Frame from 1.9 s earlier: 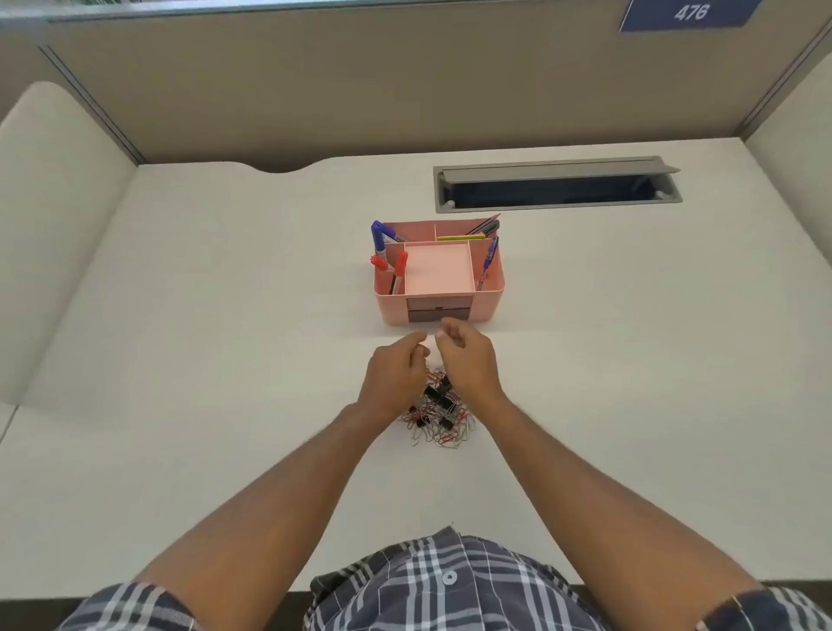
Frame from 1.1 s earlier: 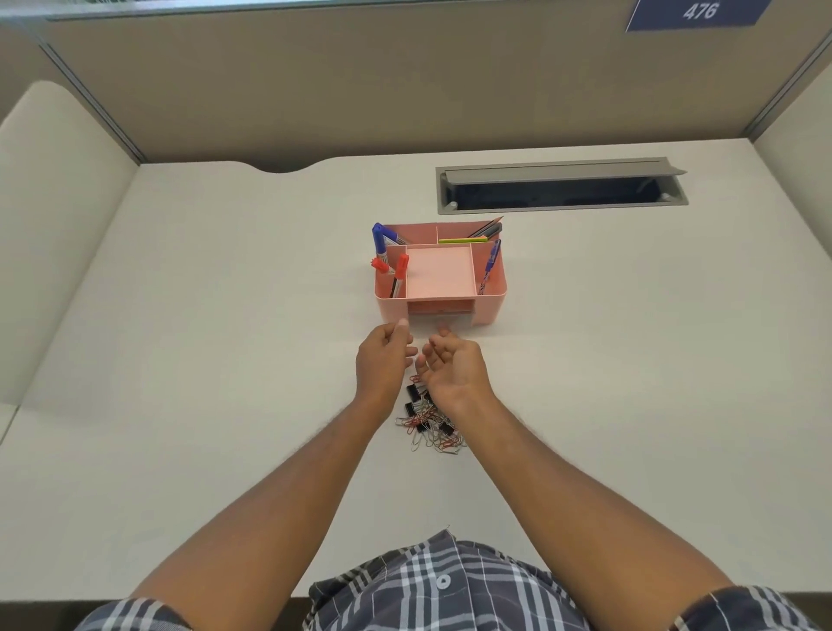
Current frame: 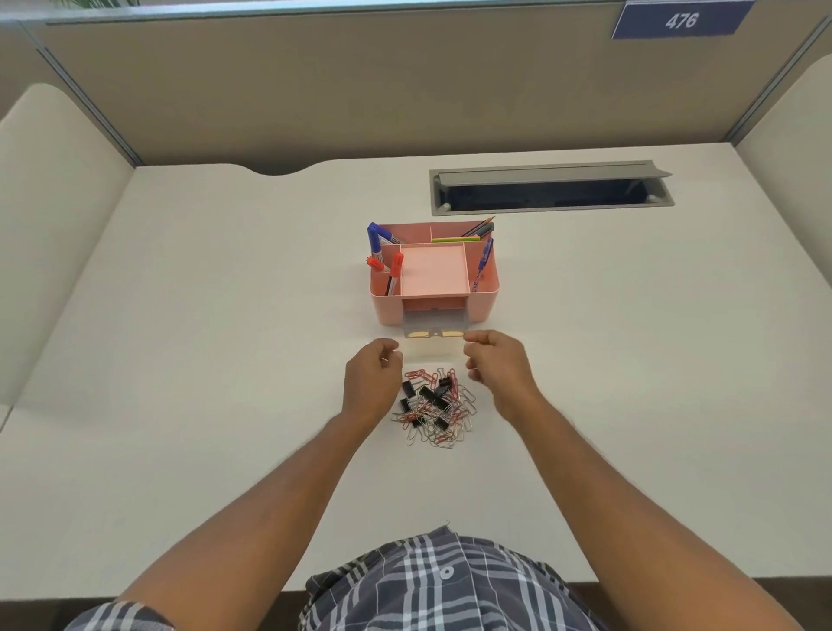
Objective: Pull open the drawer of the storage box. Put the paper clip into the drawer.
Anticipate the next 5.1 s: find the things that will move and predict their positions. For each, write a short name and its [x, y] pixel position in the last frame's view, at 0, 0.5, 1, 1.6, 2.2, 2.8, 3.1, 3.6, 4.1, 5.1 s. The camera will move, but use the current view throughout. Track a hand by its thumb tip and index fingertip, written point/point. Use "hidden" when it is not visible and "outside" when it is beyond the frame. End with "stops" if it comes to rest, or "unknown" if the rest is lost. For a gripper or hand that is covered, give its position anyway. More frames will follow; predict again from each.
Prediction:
red paper clips: hidden hidden hidden [418, 368] [430, 319] [435, 320] [435, 320] [435, 320] [435, 320] hidden
pale paper clip: hidden hidden hidden [457, 374] [455, 315] hidden hidden hidden hidden hidden
left hand: [394, 352]/[397, 346] [410, 370]/[415, 370] [419, 378]/[421, 379] [401, 370]/[411, 372] [415, 312]/[423, 312] [417, 376]/[413, 379] [418, 379]/[415, 383] [404, 378]/[415, 372] [405, 372]/[412, 376] [410, 341]/[415, 347]
right hand: [471, 351]/[465, 341] [466, 383]/[458, 368] [454, 384]/[452, 380] [466, 372]/[464, 378] [463, 311]/[455, 314] [449, 382]/[444, 371] [457, 382]/[452, 387] [468, 374]/[456, 373] [458, 380]/[454, 386] [473, 342]/[468, 350]

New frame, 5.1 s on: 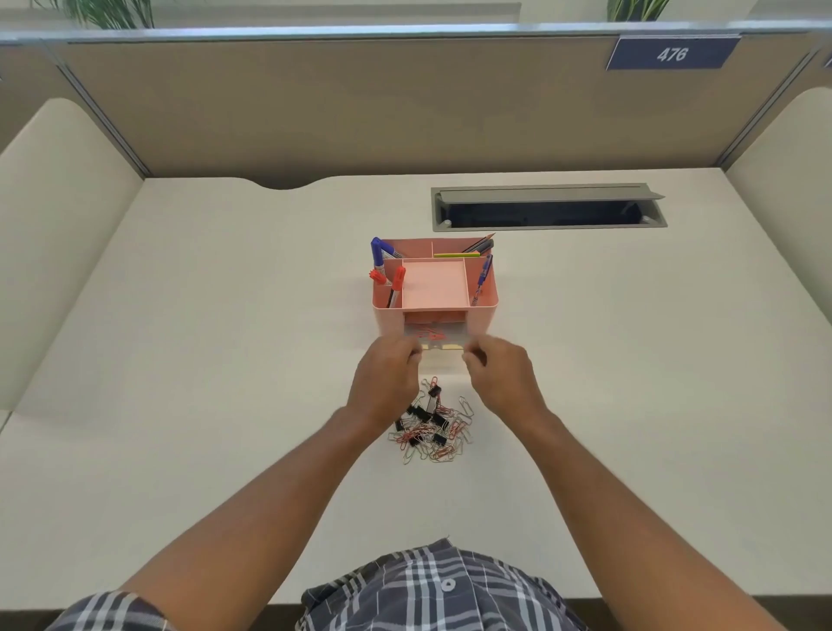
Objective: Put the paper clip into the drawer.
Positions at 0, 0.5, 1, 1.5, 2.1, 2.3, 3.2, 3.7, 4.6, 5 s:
small bunch of paper clips: hidden hidden hidden hidden [454, 383] [453, 381] [453, 331] hidden hidden hidden
left hand: [410, 353]/[416, 359] [401, 395]/[398, 401] [416, 398]/[422, 394] [400, 396]/[409, 394] [408, 390]/[409, 389] [409, 389]/[411, 394] [426, 390]/[433, 384] [422, 403]/[425, 393] [423, 406]/[421, 403] [428, 408]/[427, 402]
right hand: [472, 354]/[467, 363] [470, 402]/[468, 402] [449, 380]/[429, 367] [457, 386]/[457, 395] [467, 385]/[467, 390] [464, 381]/[464, 386] [460, 389]/[449, 387] [457, 400]/[453, 404] [448, 401]/[448, 403] [452, 404]/[451, 409]

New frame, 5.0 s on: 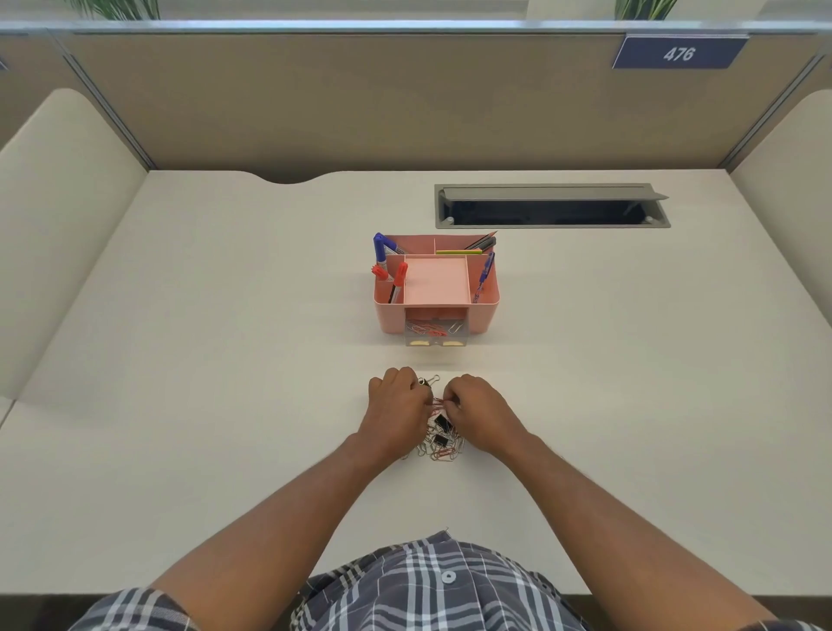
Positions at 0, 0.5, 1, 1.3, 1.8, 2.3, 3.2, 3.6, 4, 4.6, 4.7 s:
small bunch of paper clips: hidden [452, 395] [442, 402] [447, 401] [441, 314] hidden hidden hidden hidden hidden hidden
small bunch of paper clips: hidden hidden hidden hidden hidden hidden [445, 399] [441, 396] [446, 353] [453, 335] hidden
left hand: [427, 404]/[427, 398] [431, 402]/[432, 394] [429, 400]/[425, 398] [416, 410]/[421, 409] [417, 320]/[425, 323] [423, 401]/[422, 398] [418, 408]/[412, 408] [411, 414]/[410, 418] [418, 361]/[417, 369] [412, 347]/[417, 345] [411, 361]/[416, 355]
right hand: [452, 401]/[450, 406] [463, 396]/[452, 394] [454, 402]/[451, 404] [459, 407]/[456, 409] [450, 316]/[445, 314] [473, 409]/[477, 413] [449, 402]/[455, 392] [453, 401]/[450, 402] [455, 363]/[451, 364] [464, 333]/[453, 332] [468, 353]/[458, 352]

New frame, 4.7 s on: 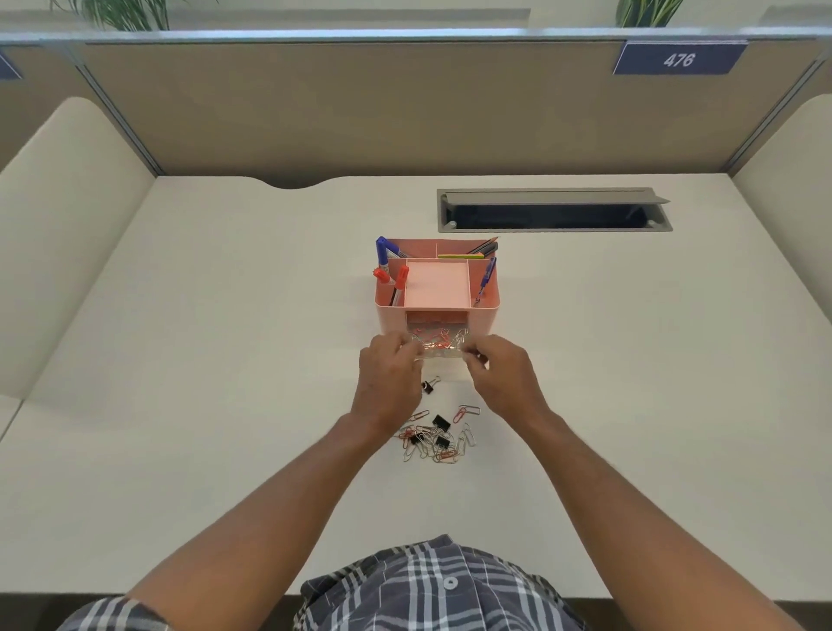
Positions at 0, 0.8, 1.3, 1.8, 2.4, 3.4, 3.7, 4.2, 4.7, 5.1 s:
small bunch of paper clips: hidden hidden hidden [465, 412] [455, 409] [455, 404] [460, 394] [445, 308] hidden hidden
large black binder clip: [442, 423] [442, 423] [442, 423] [442, 423] [442, 423] [442, 423] [442, 423] [442, 423] [450, 411] [456, 403]
left hand: [413, 362]/[418, 356] [392, 340]/[397, 310] [402, 334]/[412, 318] [402, 355]/[407, 343] [406, 416]/[411, 416] [418, 404]/[415, 407] [411, 408]/[411, 413] [420, 314]/[423, 323] [394, 408]/[390, 396] [380, 410]/[389, 395]
right hand: [470, 355]/[459, 353] [489, 335]/[490, 323] [486, 325]/[478, 321] [484, 354]/[474, 349] [459, 407]/[460, 408] [467, 403]/[463, 406] [468, 394]/[462, 395] [448, 309]/[449, 312] [434, 412]/[435, 397] [463, 405]/[451, 400]

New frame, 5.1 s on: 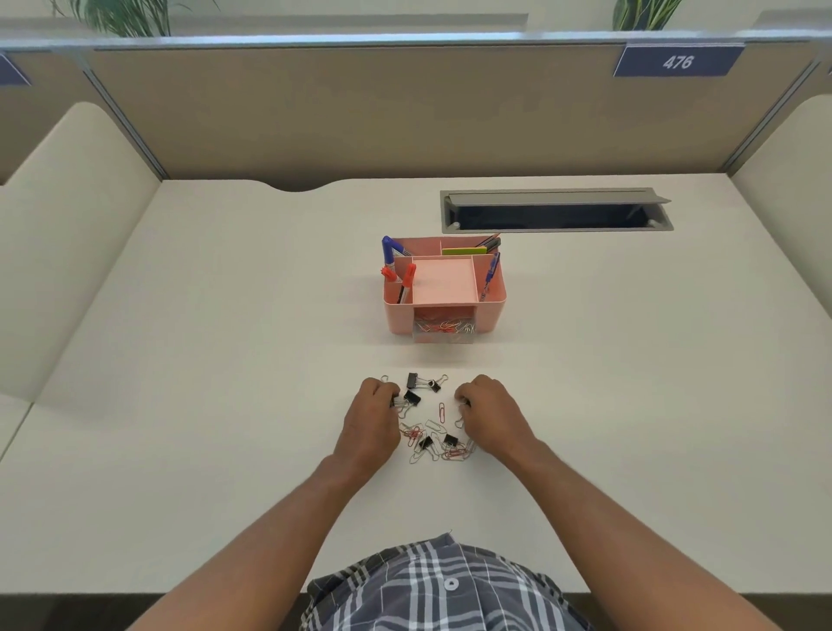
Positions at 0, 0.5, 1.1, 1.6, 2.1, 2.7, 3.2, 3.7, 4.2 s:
bunch of red and white paper clips: hidden hidden [411, 433] [414, 428] [416, 416] [420, 388] [426, 383] [438, 327] [440, 326]
left hand: [388, 409]/[397, 394] [393, 410]/[396, 405] [383, 407]/[394, 398] [401, 426]/[403, 422] [402, 420]/[404, 422] [403, 392]/[413, 386] [396, 377]/[414, 373] [408, 331]/[421, 327] [410, 319]/[422, 314]
right hand: [470, 403]/[459, 399] [449, 408]/[439, 405] [458, 400]/[450, 404] [442, 420]/[441, 421] [455, 405]/[453, 411] [430, 392]/[424, 376] [439, 386]/[435, 391] [462, 328]/[454, 328] [468, 313]/[450, 307]

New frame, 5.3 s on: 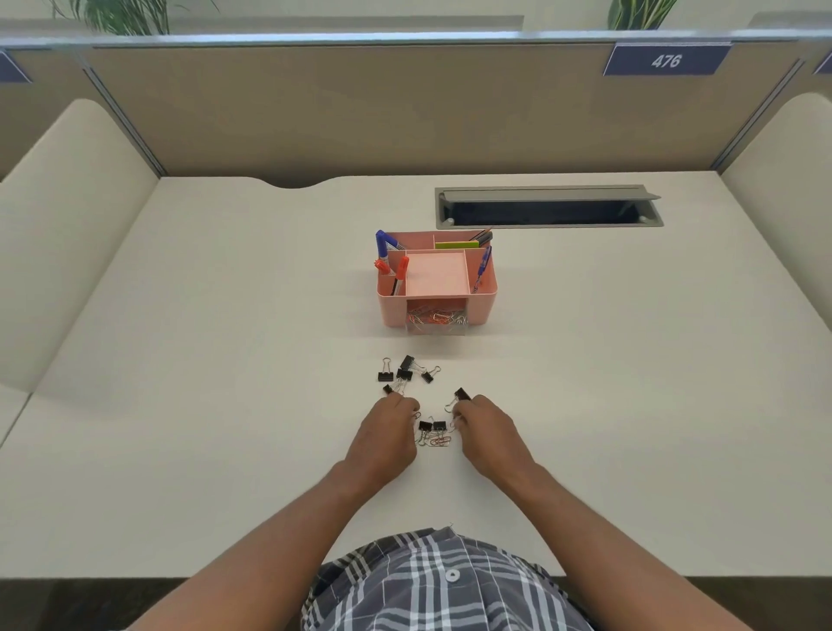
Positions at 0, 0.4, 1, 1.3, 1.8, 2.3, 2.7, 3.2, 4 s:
small bunch of paper clips: [416, 415] [416, 414] [415, 412] [412, 411] [415, 418] [413, 328] [430, 316] hidden hidden
small bunch of paper clips: [454, 424] [447, 425] [455, 414] [453, 416] [454, 419] [456, 322] [453, 314] hidden hidden
black binder clip: [425, 425] [425, 425] [425, 425] [425, 425] [425, 425] [425, 425] [425, 425] [429, 409] hidden
left hand: [407, 418]/[415, 412] [407, 423]/[412, 422] [404, 415]/[410, 416] [405, 415]/[402, 421] [404, 419]/[403, 428] [407, 340]/[406, 345] [418, 313]/[422, 317] [423, 412]/[427, 410] [455, 393]/[455, 390]
right hand: [462, 418]/[457, 417] [451, 426]/[448, 416] [469, 407]/[470, 422] [457, 415]/[460, 423] [466, 418]/[462, 421] [464, 326]/[455, 327] [470, 313]/[459, 318] [480, 417]/[479, 417] [473, 410]/[472, 403]

